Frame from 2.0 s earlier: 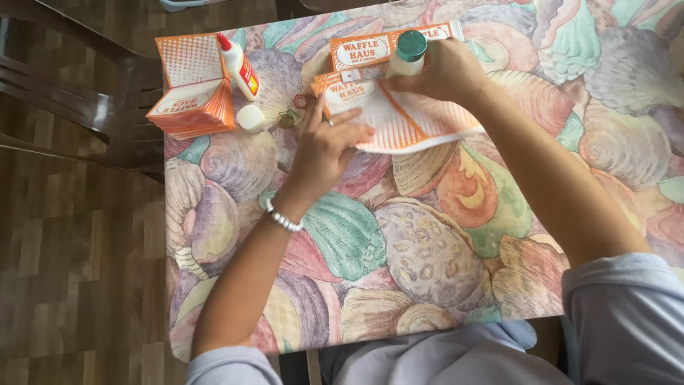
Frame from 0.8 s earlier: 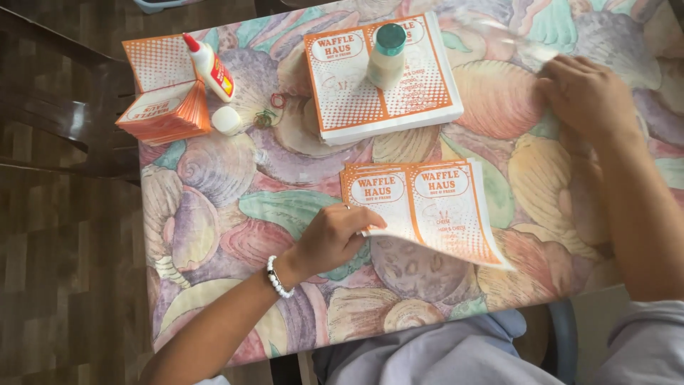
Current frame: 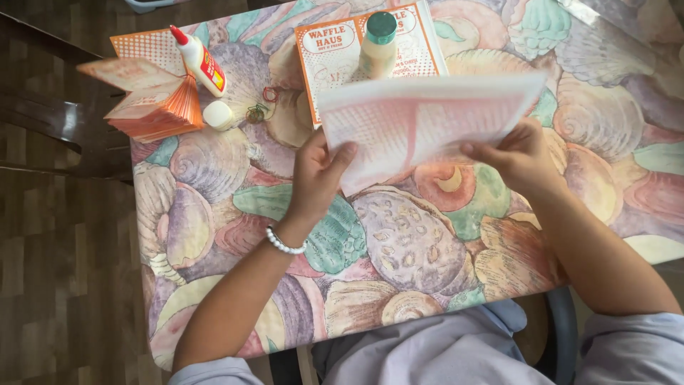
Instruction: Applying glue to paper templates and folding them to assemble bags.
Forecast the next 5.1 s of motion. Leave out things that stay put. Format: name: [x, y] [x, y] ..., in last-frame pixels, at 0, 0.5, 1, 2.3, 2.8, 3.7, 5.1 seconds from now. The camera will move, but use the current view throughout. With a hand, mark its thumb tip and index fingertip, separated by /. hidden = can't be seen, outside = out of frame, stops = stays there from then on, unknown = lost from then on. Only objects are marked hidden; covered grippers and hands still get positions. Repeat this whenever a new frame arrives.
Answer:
bunch of orange-printed paper templates: [419, 126] [433, 131] [441, 150] [435, 124] [433, 132] [429, 127] [421, 118]
left hand: [355, 142]/[355, 133] [358, 148]/[349, 141] [358, 154]/[338, 138] [366, 153]/[366, 136] [368, 155]/[369, 134] [353, 151]/[355, 153] [344, 143]/[345, 121]
right hand: [451, 150]/[459, 133] [485, 146]/[491, 114] [495, 137]/[499, 131] [473, 158]/[481, 138] [469, 153]/[481, 131] [463, 151]/[473, 133] [462, 136]/[480, 106]

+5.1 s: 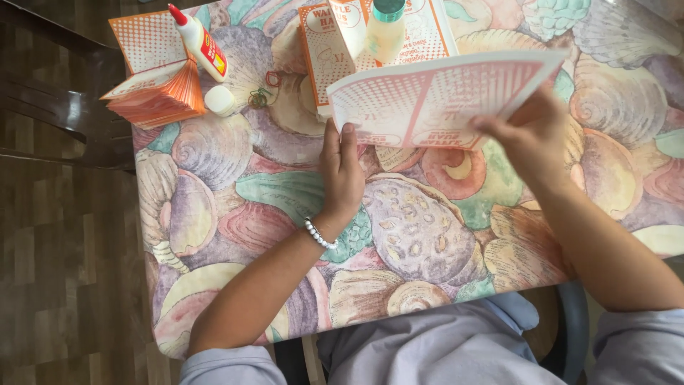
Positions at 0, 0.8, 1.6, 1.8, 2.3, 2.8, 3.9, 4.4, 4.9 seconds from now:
bunch of orange-printed paper templates: [427, 102] [436, 192] [415, 216] stops
left hand: [346, 128]/[348, 106] [358, 214]/[367, 196] [349, 165]/[354, 164] [350, 164]/[353, 166] [350, 161]/[351, 169] [356, 169]/[360, 171] [349, 171]/[347, 176] [369, 193]/[378, 162] [369, 199]/[378, 164]
right hand: [470, 120]/[490, 88] [426, 124]/[425, 125] [397, 163]/[390, 155] [405, 157]/[397, 159] [422, 158]/[413, 161] [414, 175]/[399, 169] [415, 173]/[387, 165] [420, 177]/[408, 172] [477, 172]/[429, 159]

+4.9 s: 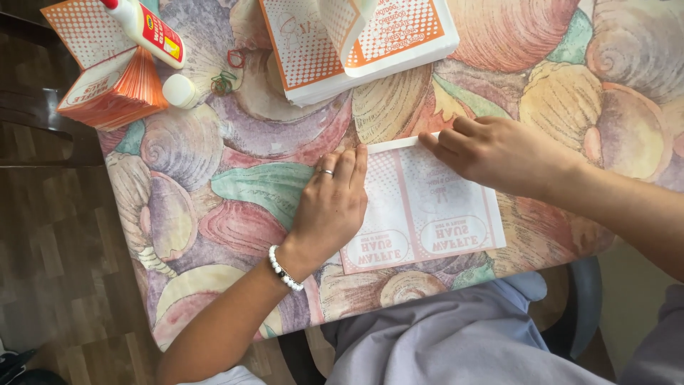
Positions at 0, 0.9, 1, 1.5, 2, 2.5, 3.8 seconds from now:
left hand: [357, 186]/[363, 145] [362, 185]/[374, 144] [361, 184]/[373, 144] [363, 180]/[389, 140] [359, 181]/[391, 140] [367, 179]/[390, 140] [336, 170]/[361, 149]
right hand: [479, 144]/[421, 134] [466, 149]/[424, 135] [466, 148]/[424, 134] [461, 143]/[425, 127] [459, 150]/[423, 134] [462, 148]/[411, 134] [464, 142]/[457, 138]

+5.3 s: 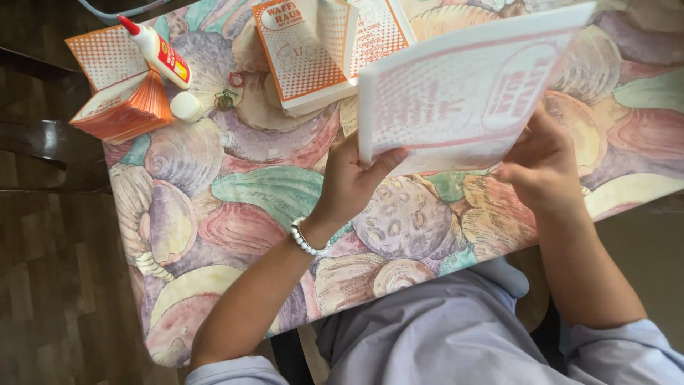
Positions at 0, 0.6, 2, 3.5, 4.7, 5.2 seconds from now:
bunch of orange-printed paper templates: [465, 94] [451, 121] [447, 125] [398, 203] [396, 198] [393, 196]
left hand: [403, 152]/[383, 166] [386, 157]/[355, 183] [382, 168]/[380, 184] [343, 196]/[326, 168] [352, 199]/[325, 159] [350, 195]/[322, 150]
right hand: [499, 176]/[502, 94] [468, 154]/[473, 131] [442, 155]/[450, 133] [330, 154]/[330, 150] [332, 157]/[330, 155] [334, 160]/[332, 161]

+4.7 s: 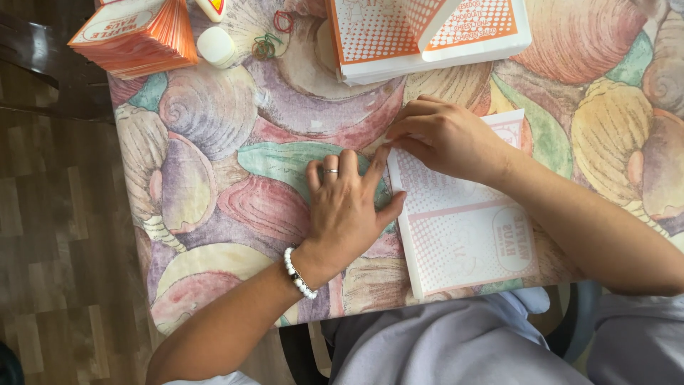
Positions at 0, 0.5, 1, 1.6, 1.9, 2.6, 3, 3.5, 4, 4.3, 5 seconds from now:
left hand: [408, 198]/[385, 145] [407, 194]/[387, 136] [402, 194]/[379, 144] [401, 194]/[379, 139] [401, 193]/[385, 145] [401, 193]/[381, 144] [401, 192]/[382, 143] [392, 170]/[418, 136] [396, 161]/[414, 139] [399, 164]/[411, 142] [404, 169]/[415, 136]
right hand: [393, 144]/[390, 141] [396, 148]/[392, 148] [406, 157]/[410, 154] [403, 159]/[405, 154] [400, 158]/[405, 155] [402, 156]/[412, 157] [499, 137]/[466, 129] [503, 127]/[475, 124] [499, 148]/[465, 129] [492, 156]/[462, 133] [492, 150]/[454, 125]

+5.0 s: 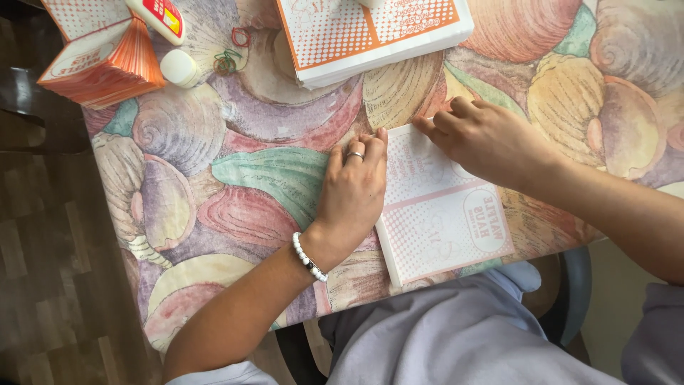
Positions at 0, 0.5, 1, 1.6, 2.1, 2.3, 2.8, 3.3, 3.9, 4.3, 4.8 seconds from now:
left hand: [373, 164]/[379, 130] [373, 162]/[385, 132] [383, 164]/[401, 132] [382, 163]/[393, 134] [387, 164]/[398, 132] [385, 164]/[398, 132] [386, 165]/[395, 132] [380, 163]/[397, 130] [385, 156]/[405, 126] [386, 154]/[404, 130] [362, 155]/[379, 140]
right hand: [456, 135]/[416, 116] [449, 133]/[429, 124] [445, 132]/[435, 126] [460, 127]/[452, 129] [475, 124]/[468, 126] [478, 123]/[470, 126] [466, 131]/[474, 138] [470, 123]/[478, 133] [469, 128]/[447, 124] [481, 105]/[468, 106] [497, 118]/[489, 122]

